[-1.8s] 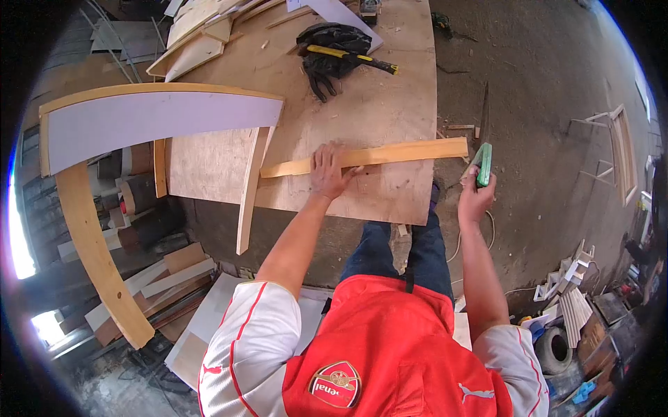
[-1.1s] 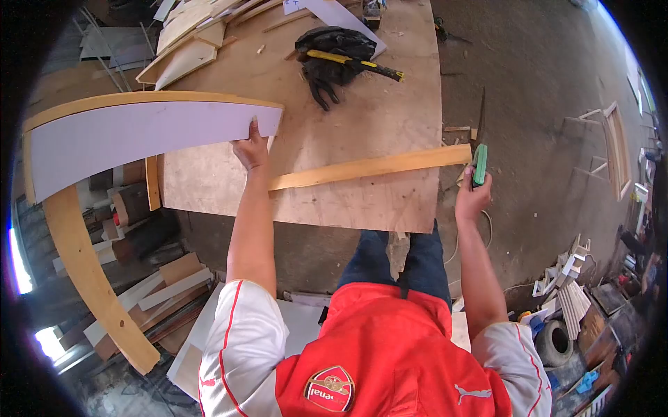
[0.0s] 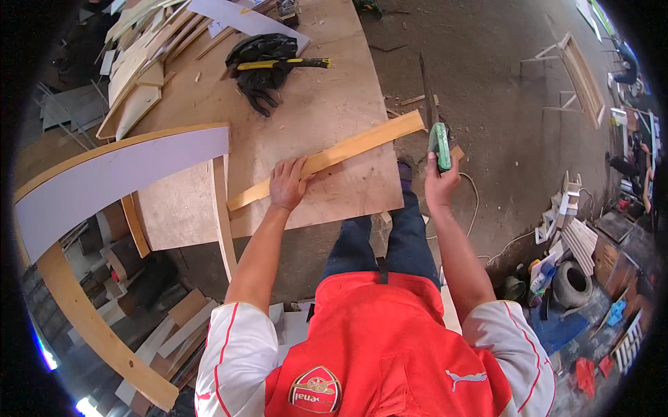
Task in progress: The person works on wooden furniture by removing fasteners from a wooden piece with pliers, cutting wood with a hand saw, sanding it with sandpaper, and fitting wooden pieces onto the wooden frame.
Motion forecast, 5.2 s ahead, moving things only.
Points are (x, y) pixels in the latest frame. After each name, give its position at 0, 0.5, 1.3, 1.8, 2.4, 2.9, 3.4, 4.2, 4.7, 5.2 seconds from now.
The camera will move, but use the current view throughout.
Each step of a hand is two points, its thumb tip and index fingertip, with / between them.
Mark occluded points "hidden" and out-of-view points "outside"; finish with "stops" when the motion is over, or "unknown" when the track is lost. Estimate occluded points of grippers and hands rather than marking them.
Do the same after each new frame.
long wooden slat: (329, 157) (329, 181) (339, 185) (318, 175) (314, 158) stops
hand saw with green handle: (434, 120) (439, 155) (476, 153) (480, 148) (437, 169) (432, 169) (431, 172) (435, 174) (431, 167) (431, 162)
left hand: (310, 177)/(304, 158) (316, 203)/(301, 189) (403, 177)/(402, 150) (406, 166)/(404, 139) (382, 154)/(383, 133) (380, 108)/(357, 96) stops
right hand: (432, 154)/(438, 157) (437, 181)/(444, 181) (486, 184)/(488, 181) (484, 176)/(485, 176) (444, 205)/(450, 204) (442, 212)/(448, 210) (441, 216)/(447, 215) (443, 218)/(451, 218) (441, 210)/(447, 209) (441, 204)/(447, 206)

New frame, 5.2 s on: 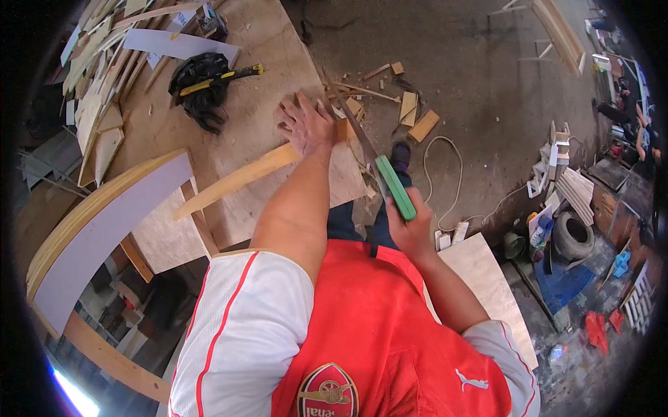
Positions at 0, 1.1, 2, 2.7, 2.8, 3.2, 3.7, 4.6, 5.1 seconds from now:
hand saw with green handle: (374, 156) (376, 165) (367, 153) (371, 163) (368, 153) (370, 156) (367, 148) (368, 146) (349, 112)
right hand: (391, 199)/(397, 200) (393, 210)/(398, 210) (381, 198)/(386, 197) (386, 206)/(391, 206) (385, 198)/(386, 193) (388, 201)/(389, 197) (381, 192)/(386, 194) (381, 183)/(386, 181) (364, 151)/(370, 150)

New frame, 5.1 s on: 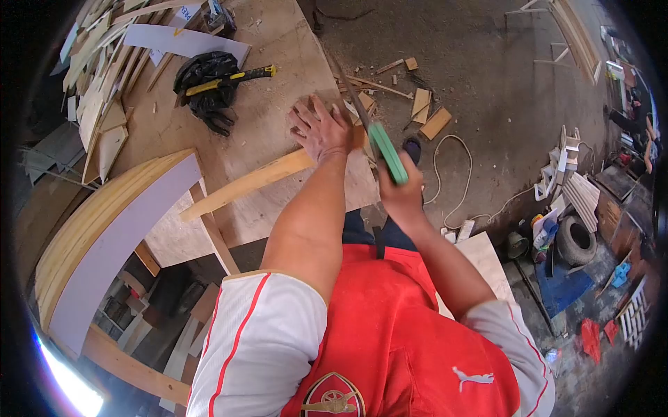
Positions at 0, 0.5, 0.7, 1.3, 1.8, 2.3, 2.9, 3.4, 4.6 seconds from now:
hand saw with green handle: (369, 125) (380, 146) (370, 125) (387, 165) (370, 125) (386, 157) (389, 167) (369, 123) (388, 169)
right hand: (383, 167)/(390, 166) (395, 186)/(396, 184) (388, 169)/(388, 164) (401, 209)/(406, 206) (388, 169)/(391, 165) (399, 199)/(404, 197) (404, 206)/(408, 206) (386, 167)/(390, 166) (401, 212)/(405, 212)

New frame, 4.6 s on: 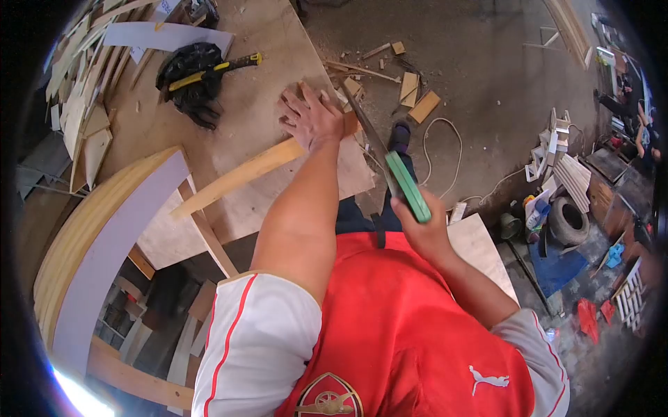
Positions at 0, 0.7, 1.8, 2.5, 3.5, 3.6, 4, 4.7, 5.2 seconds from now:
hand saw with green handle: (384, 154) (376, 132) (366, 117) (358, 102) (365, 118) (374, 128) (386, 166) (390, 176) (371, 134)
right hand: (399, 198)/(403, 198) (391, 178)/(396, 184) (385, 160)/(391, 163) (379, 143)/(378, 143) (388, 169)/(393, 172) (389, 177)/(394, 178) (398, 209)/(403, 211) (403, 221)/(406, 222) (387, 187)/(393, 186)

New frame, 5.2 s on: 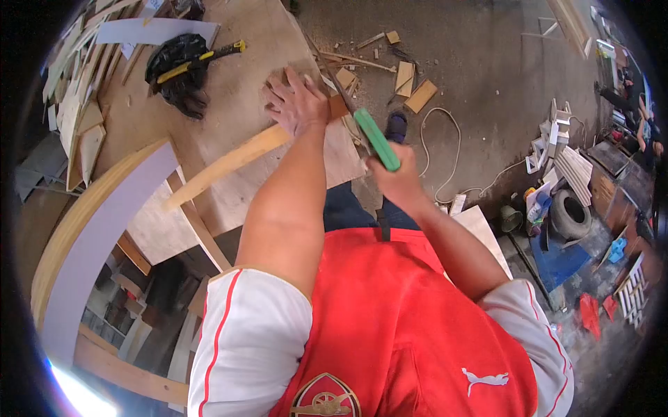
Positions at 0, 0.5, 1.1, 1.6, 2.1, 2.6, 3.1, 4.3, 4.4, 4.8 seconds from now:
hand saw with green handle: (355, 115) (378, 146) (367, 127) (347, 99) (360, 117) (364, 121) (370, 133) (356, 123) (367, 161) (393, 118)
left hand: (308, 80)/(286, 66) (307, 79)/(285, 66) (309, 80)/(286, 67) (309, 82)/(286, 68) (316, 83)/(293, 69) (317, 86)/(294, 69) (316, 84)/(294, 68) (318, 86)/(296, 71) (316, 79)/(294, 64) (324, 86)/(298, 70)
right hand: (374, 170)/(380, 169) (384, 182)/(386, 179) (375, 162)/(376, 157) (361, 145)/(364, 144) (368, 161)/(373, 162) (376, 171)/(382, 174) (382, 170)/(388, 173) (365, 167)/(369, 165) (378, 184)/(382, 183) (398, 164)/(401, 155)

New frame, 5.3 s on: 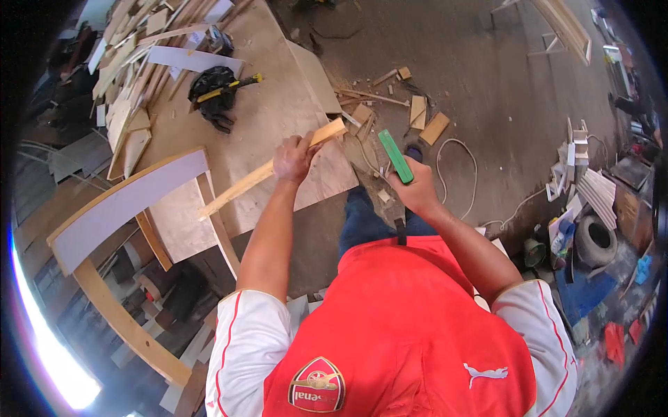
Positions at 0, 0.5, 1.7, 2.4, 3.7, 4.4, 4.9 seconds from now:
long wooden slat: (271, 168) (298, 195) (261, 219) (283, 211) (268, 289) (314, 358) (307, 375)
hand saw with green handle: (382, 136) (352, 130) (265, 167) stops
curved white panel strip: (195, 60) (195, 60) (195, 60) (172, 74) (174, 102) stops
folded brown sandpaper: hidden hidden hidden hidden (190, 220) (268, 362) (273, 387)
left hand: (319, 146)/(311, 135) (287, 173)/(306, 185) (239, 200)/(261, 200) (252, 189)/(275, 184) (229, 278)/(248, 264) (303, 365)/(311, 352) (288, 385)/(280, 363)
right hand: (388, 174)/(394, 169) (376, 189)/(385, 182) (266, 177)/(261, 164) (197, 73)/(192, 66) (197, 221)/(184, 218) (277, 361)/(265, 360) (274, 385)/(271, 384)

